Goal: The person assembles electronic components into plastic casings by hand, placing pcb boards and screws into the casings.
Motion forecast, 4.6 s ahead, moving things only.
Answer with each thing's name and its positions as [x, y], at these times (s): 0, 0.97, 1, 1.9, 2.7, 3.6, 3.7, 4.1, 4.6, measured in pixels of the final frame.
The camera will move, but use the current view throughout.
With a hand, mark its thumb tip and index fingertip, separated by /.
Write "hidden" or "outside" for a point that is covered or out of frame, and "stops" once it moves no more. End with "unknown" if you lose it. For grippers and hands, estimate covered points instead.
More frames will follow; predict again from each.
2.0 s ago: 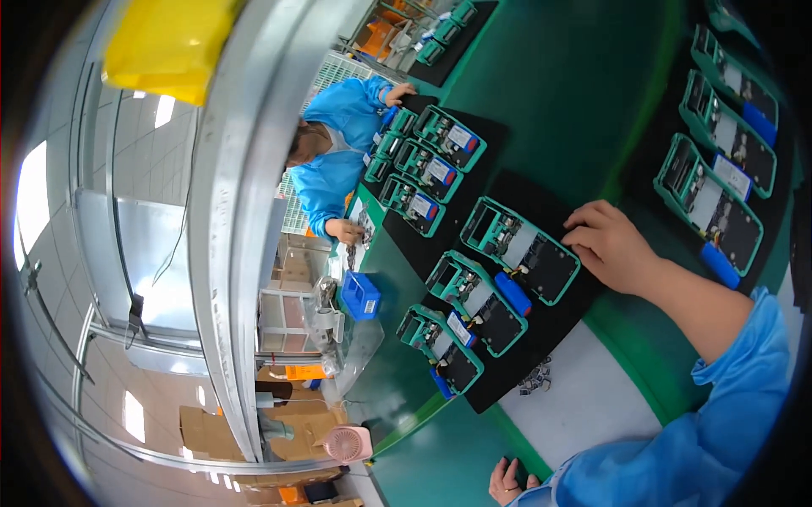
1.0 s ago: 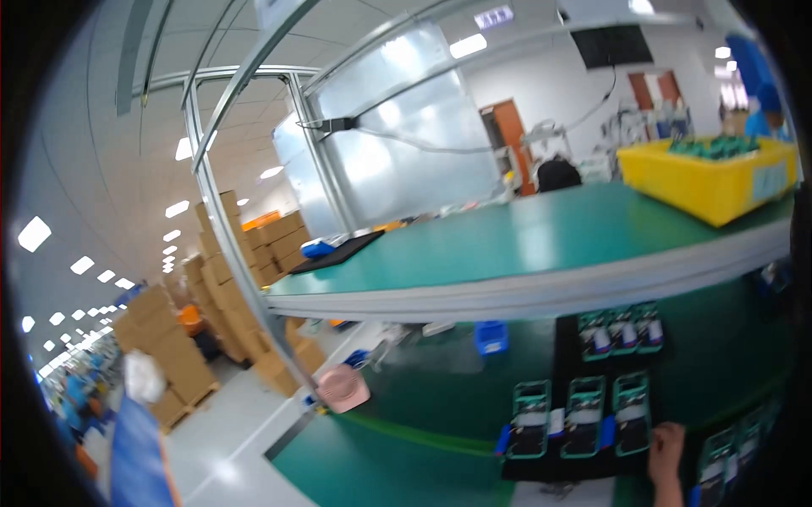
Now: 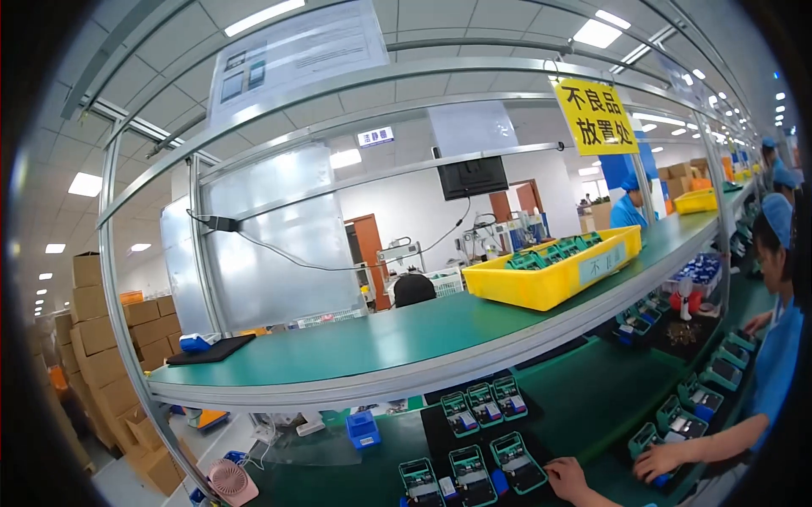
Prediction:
black foam mat: [480, 479] [486, 490] [487, 491] [575, 475] [659, 443] [662, 442] [663, 444] [671, 450] [678, 435]
green casing with circuit board and battery: [421, 485] [429, 488] [430, 489] [523, 474] [634, 457] [631, 460] [633, 463] [640, 466] [651, 451]
green casing with circuit board and battery: [471, 477] [481, 475] [483, 475] [572, 461] [664, 429] [662, 429] [664, 432] [675, 437] [678, 425]
green casing with circuit board and battery: [516, 463] [525, 461] [526, 461] [611, 444] [686, 407] [686, 403] [689, 405] [702, 412] [701, 403]
left hand: outside outside outside outside outside/[636, 503] [601, 443]/[590, 448] [603, 447]/[592, 452] [620, 450]/[611, 451] [597, 465]/[579, 453]
right hand: [549, 473]/[546, 470] [580, 470]/[578, 464] [581, 470]/[579, 464] [657, 446]/[654, 444] [655, 470]/[655, 454] [658, 491]/[666, 479] [658, 495]/[666, 483] [665, 499]/[674, 486] [679, 453]/[677, 451]

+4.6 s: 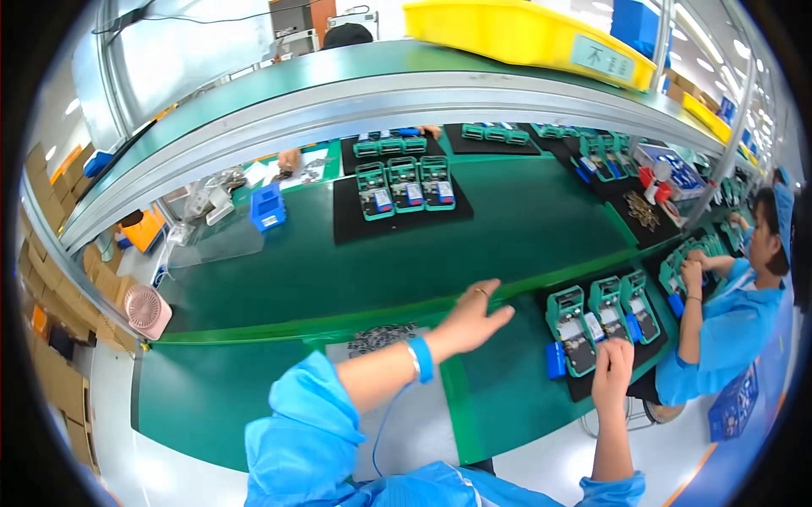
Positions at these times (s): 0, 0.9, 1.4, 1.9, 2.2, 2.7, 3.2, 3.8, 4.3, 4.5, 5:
black foam mat: [400, 203] [395, 214] [395, 267] [405, 288] stops
green casing with circuit board and battery: [374, 191] [376, 203] [370, 251] [368, 272] stops
green casing with circuit board and battery: [405, 184] [404, 197] [405, 243] [408, 263] stops
green casing with circuit board and battery: [436, 183] [435, 194] [444, 242] [452, 260] stops
left hand: [505, 309]/[490, 281] [343, 245]/[332, 237] [331, 310]/[322, 301] [365, 312]/[353, 282] [414, 305]/[403, 262] [371, 294]/[360, 259] [386, 312]/[378, 286] [386, 318]/[379, 295] [392, 318]/[386, 295] [393, 318]/[387, 295] [386, 321]/[381, 296]
right hand: [598, 352]/[597, 347] [453, 222]/[472, 207] [470, 288]/[484, 273] [410, 359]/[412, 353] [401, 359]/[404, 349] [408, 363]/[400, 355] [407, 363]/[408, 358] [391, 283]/[392, 281] [396, 276]/[392, 272] [394, 270]/[388, 266] [383, 294]/[385, 291]

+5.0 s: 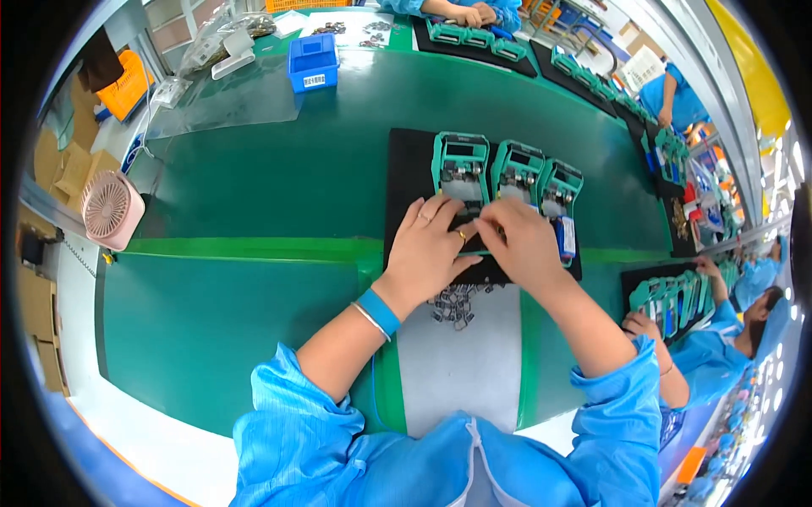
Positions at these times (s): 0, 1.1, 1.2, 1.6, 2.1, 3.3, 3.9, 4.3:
green casing with circuit board and battery: [462, 191] [443, 187] stops
left hand: [471, 259]/[475, 226] [529, 246]/[533, 212] [519, 240]/[518, 208] [512, 261]/[525, 219] [511, 253]/[515, 223] [516, 257]/[516, 226] [506, 250]/[509, 219] [559, 261]/[572, 232]
right hand: [484, 228]/[490, 225] [496, 337]/[492, 323] [499, 338]/[493, 326] [507, 340]/[500, 330] [530, 246]/[530, 240] [522, 191]/[523, 182] [486, 329]/[490, 319] [481, 336]/[479, 328]

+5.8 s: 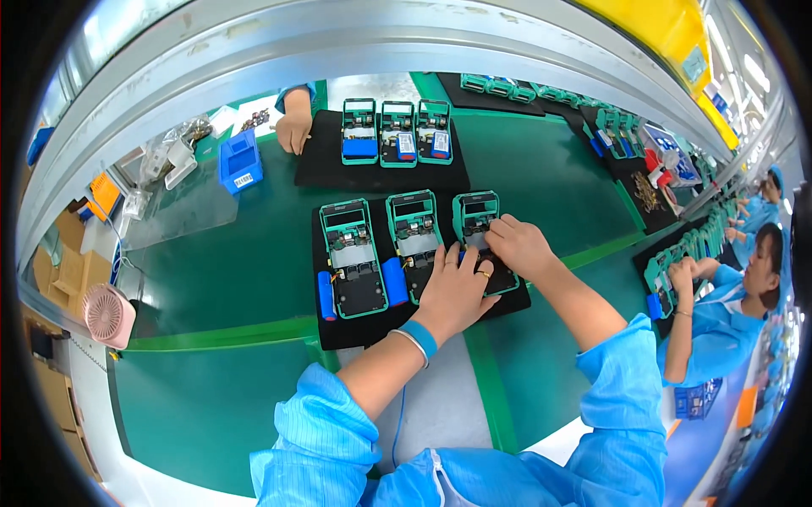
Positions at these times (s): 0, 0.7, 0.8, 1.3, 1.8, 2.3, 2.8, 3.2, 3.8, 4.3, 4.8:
black foam mat: [419, 269] [419, 269] [419, 269] [419, 269] [419, 269] [419, 269] [420, 260] [432, 281] [373, 228] stops
green casing with circuit board and battery: [353, 257] [353, 257] [353, 257] [353, 257] [353, 257] [353, 257] [356, 256] [358, 251] [328, 231] stops
green casing with circuit board and battery: [417, 245] [417, 245] [417, 245] [417, 245] [417, 245] [417, 245] [420, 251] [441, 261] [421, 230] stops
green casing with circuit board and battery: [483, 241] [483, 241] [483, 241] [483, 241] [483, 241] [483, 241] [481, 243] [518, 269] [503, 241] stops
black foam mat: [383, 152] [383, 152] [383, 152] [383, 152] [383, 152] [383, 152] [383, 152] [383, 152] [383, 152] [383, 152] [274, 130]
green casing with circuit board and battery: [359, 131] [359, 131] [359, 131] [359, 131] [359, 131] [359, 131] [359, 131] [359, 131] [359, 131] [359, 131] [244, 118]
green casing with circuit board and battery: [398, 133] [398, 133] [398, 133] [398, 133] [398, 133] [398, 133] [398, 133] [398, 133] [398, 133] [398, 133] [274, 114]
green casing with circuit board and battery: [434, 132] [434, 132] [434, 132] [434, 132] [434, 132] [434, 132] [434, 132] [434, 132] [434, 132] [434, 132] [307, 108]
left hand: [492, 296]/[484, 263] [495, 297]/[482, 266] [494, 296]/[482, 265] [499, 297]/[488, 265] [492, 292]/[482, 259] [344, 307]/[338, 289] [309, 301]/[308, 296] [325, 317]/[323, 269] [309, 289]/[333, 264] [248, 162]/[237, 150] [243, 147]/[242, 147]
right hand: [494, 247]/[497, 245] [498, 242]/[498, 238] [498, 245]/[498, 241] [502, 244]/[502, 241] [493, 232]/[491, 225] [530, 290]/[529, 285] [515, 290]/[519, 275] [556, 337]/[561, 324] [483, 273]/[492, 254] [326, 163]/[338, 148] [315, 138]/[342, 130]

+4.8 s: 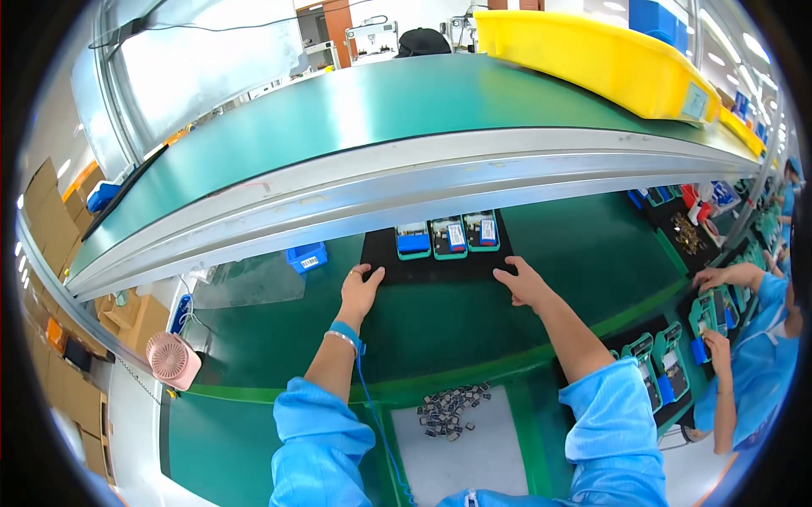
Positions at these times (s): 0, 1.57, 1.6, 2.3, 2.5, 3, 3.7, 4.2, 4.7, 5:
black foam mat: [438, 251] [458, 346] stops
green casing with circuit board and battery: [412, 237] [430, 331] [430, 331] [430, 331] [430, 331] [430, 331] [403, 341] stops
green casing with circuit board and battery: [448, 236] [475, 328] stops
green casing with circuit board and battery: [481, 229] [517, 309] stops
left hand: [390, 263]/[378, 258] [457, 366]/[454, 341] [457, 370]/[456, 345] [455, 377]/[441, 345] [457, 380]/[442, 346] [457, 378]/[442, 345] [424, 390]/[415, 354] [499, 372]/[495, 333] [465, 359]/[457, 342] [494, 380]/[490, 344]
right hand: [505, 274]/[520, 261] [489, 442]/[488, 438] [488, 442]/[488, 438] [449, 335]/[451, 333] [453, 330]/[454, 330] [450, 324]/[447, 319] [474, 415]/[477, 411] [463, 431]/[471, 425] [468, 433]/[472, 429] [475, 432]/[472, 428]

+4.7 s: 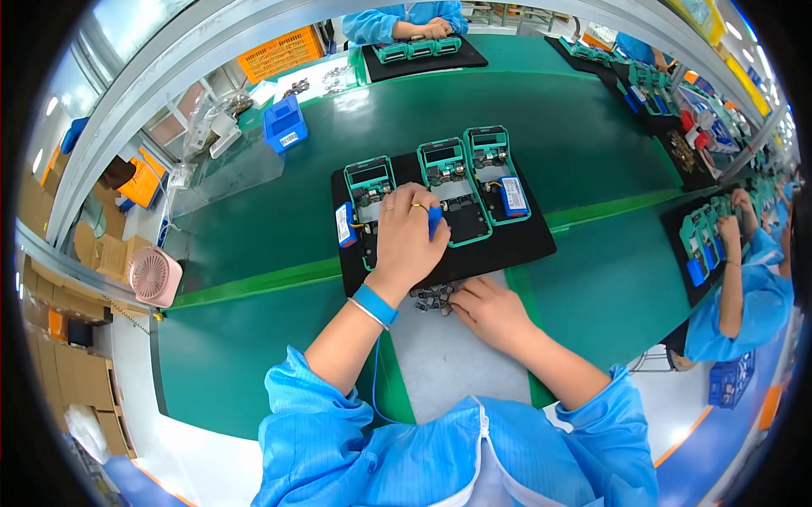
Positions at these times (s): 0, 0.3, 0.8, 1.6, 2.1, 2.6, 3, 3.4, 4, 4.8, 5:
green casing with circuit board and battery: [453, 191] [453, 191] [453, 191] [453, 191] [453, 191] [431, 194] [452, 179] stops
left hand: [445, 225]/[435, 206] [479, 249]/[471, 209] [473, 252]/[471, 219] [475, 250]/[471, 219] [471, 252]/[466, 221] [449, 249]/[447, 216] [471, 248]/[465, 205] [507, 223]/[511, 185] [456, 225]/[450, 193] [487, 225]/[483, 189] [487, 229]/[481, 193]
right hand: [459, 310]/[462, 306] [466, 309]/[463, 304] [471, 197]/[473, 197] [470, 196]/[469, 191] [466, 200]/[470, 197] [456, 314]/[459, 306] [466, 310]/[472, 308] [445, 309]/[447, 290] [445, 307]/[445, 295] stops

